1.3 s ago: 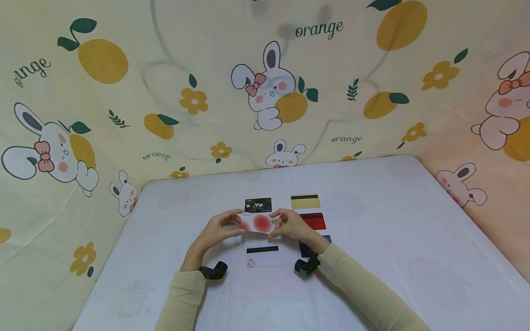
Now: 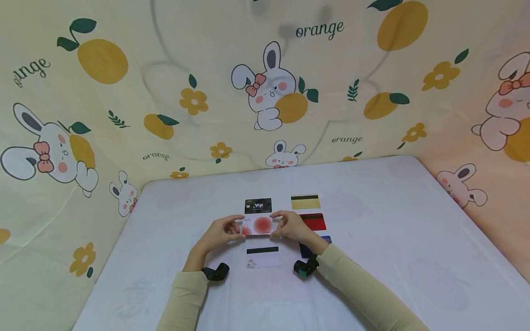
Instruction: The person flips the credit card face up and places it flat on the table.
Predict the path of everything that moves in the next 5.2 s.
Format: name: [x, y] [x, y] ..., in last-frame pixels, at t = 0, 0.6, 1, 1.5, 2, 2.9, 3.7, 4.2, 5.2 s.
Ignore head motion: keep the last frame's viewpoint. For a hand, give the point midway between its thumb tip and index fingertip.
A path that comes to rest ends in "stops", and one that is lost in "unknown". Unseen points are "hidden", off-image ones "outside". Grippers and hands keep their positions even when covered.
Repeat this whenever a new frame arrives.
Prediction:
left hand: [250, 228] [251, 230] [251, 230] [251, 230] [251, 230] [251, 230] [253, 242] [254, 249] [256, 257]
right hand: [275, 227] [275, 228] [275, 229] [275, 228] [275, 229] [276, 228] [281, 240] [285, 248] [282, 255]

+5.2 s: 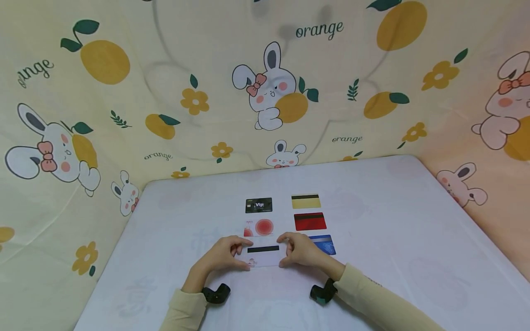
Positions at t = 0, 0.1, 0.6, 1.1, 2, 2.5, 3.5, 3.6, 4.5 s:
pale pink floral card: [264, 256] [264, 256] [264, 255] [264, 255] [263, 253] [263, 254] [264, 247] stops
right hand: [283, 253] [282, 254] [282, 255] [282, 255] [280, 254] [279, 256] [280, 247] [279, 247] [277, 243]

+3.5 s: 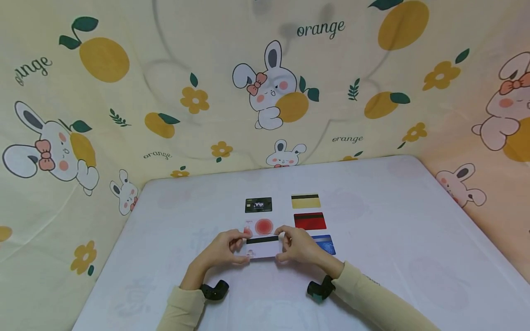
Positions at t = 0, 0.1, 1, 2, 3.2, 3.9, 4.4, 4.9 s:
pale pink floral card: [263, 246] [263, 245] [263, 243] [262, 243] [262, 243] [258, 242] [257, 238] [257, 236]
left hand: [255, 250] [256, 249] [257, 249] [263, 243] [270, 244] [266, 242] [265, 237] [262, 234]
right hand: [280, 247] [279, 246] [277, 243] [275, 242] [273, 243] [270, 241] [270, 239] [266, 243]

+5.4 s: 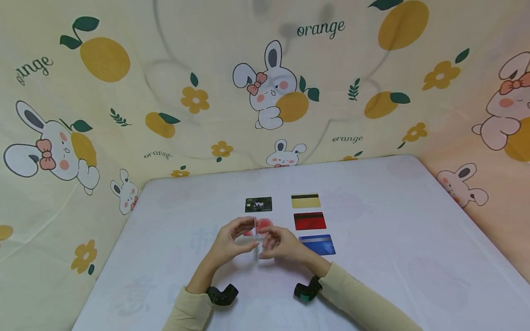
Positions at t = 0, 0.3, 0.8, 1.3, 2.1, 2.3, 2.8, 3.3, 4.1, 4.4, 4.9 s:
pale pink floral card: [257, 234] [257, 234] [258, 233] [257, 233] [257, 233] [257, 234] [257, 235] [257, 237] [256, 242] [256, 245] [257, 249]
left hand: [262, 231] [262, 230] [261, 227] [261, 226] [255, 228] [254, 229] [252, 233] [249, 235] [247, 242] [248, 246] [247, 251]
right hand: [264, 244] [263, 244] [265, 243] [265, 244] [269, 245] [269, 244] [272, 244] [273, 243] [275, 244] [275, 246] [276, 250]

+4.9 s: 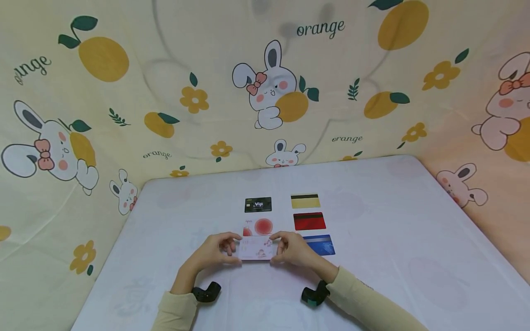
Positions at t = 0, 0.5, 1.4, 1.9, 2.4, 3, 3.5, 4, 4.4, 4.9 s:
left hand: [247, 251] [247, 254] [247, 257] [247, 256] [246, 256] [260, 241] [273, 227] [283, 216] [287, 211] [295, 205]
right hand: [275, 251] [275, 253] [275, 255] [275, 256] [275, 255] [282, 249] [294, 234] [304, 220] [311, 211] [320, 202]

